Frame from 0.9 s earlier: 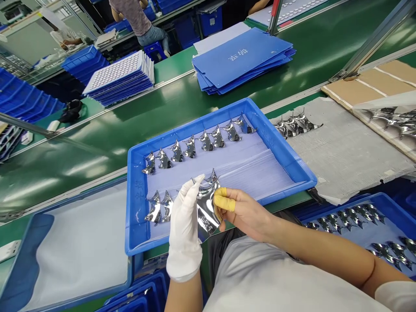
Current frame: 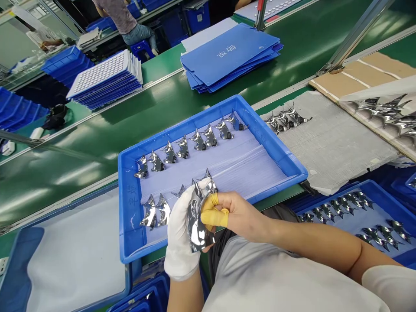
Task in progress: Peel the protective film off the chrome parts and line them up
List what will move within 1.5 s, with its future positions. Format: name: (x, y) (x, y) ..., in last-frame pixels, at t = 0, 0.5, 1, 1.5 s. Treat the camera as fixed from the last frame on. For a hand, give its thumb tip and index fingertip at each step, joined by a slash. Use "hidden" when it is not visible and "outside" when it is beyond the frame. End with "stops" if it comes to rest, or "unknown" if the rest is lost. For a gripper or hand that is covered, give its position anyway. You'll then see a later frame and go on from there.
pointed chrome part: (198, 218) (199, 219) (190, 211) (205, 211)
left hand: (192, 195)/(202, 185) (181, 196)/(188, 182) (180, 206)/(175, 192) (195, 195)/(193, 181)
right hand: (198, 225)/(209, 223) (204, 224)/(212, 224) (206, 223)/(207, 225) (205, 209)/(211, 208)

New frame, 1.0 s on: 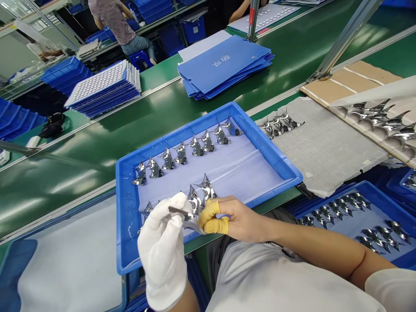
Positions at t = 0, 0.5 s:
pointed chrome part: (187, 218) (202, 218)
left hand: (177, 213)/(173, 200) (192, 202)/(191, 188)
right hand: (202, 229)/(205, 232) (201, 215)/(208, 214)

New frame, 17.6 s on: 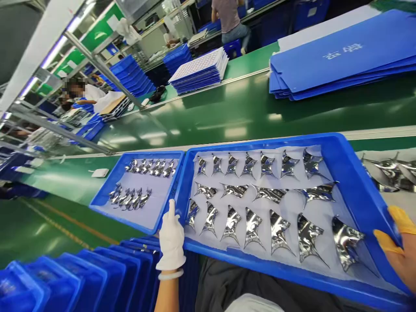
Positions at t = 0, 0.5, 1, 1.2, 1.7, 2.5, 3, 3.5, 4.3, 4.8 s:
pointed chrome part: (202, 165) (202, 165) (204, 167) (231, 223) (228, 237) (222, 258) (228, 248) (229, 266) (225, 254) (225, 258)
blue tray with three rows of chrome parts: (276, 208) (271, 210) (261, 213) stops
left hand: (175, 217)/(170, 202) (197, 178)/(196, 173) (198, 168)/(199, 167) (222, 204)/(226, 201) (214, 225)/(223, 207) (209, 226)/(217, 210) (238, 257)/(227, 202) (232, 240)/(227, 224) (218, 218)/(228, 207) (225, 225)/(238, 220)

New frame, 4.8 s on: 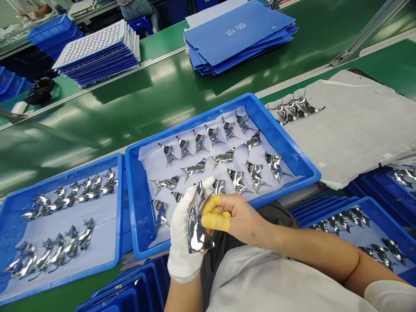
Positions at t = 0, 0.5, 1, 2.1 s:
pointed chrome part: (198, 221) (200, 216) (204, 214) (216, 192)
left hand: (189, 195)/(202, 186) (185, 196)/(185, 179) (197, 211)/(182, 194) (207, 197)/(196, 184)
right hand: (197, 227)/(208, 225) (209, 212)/(214, 218) (213, 208)/(211, 213) (231, 190)/(234, 199)

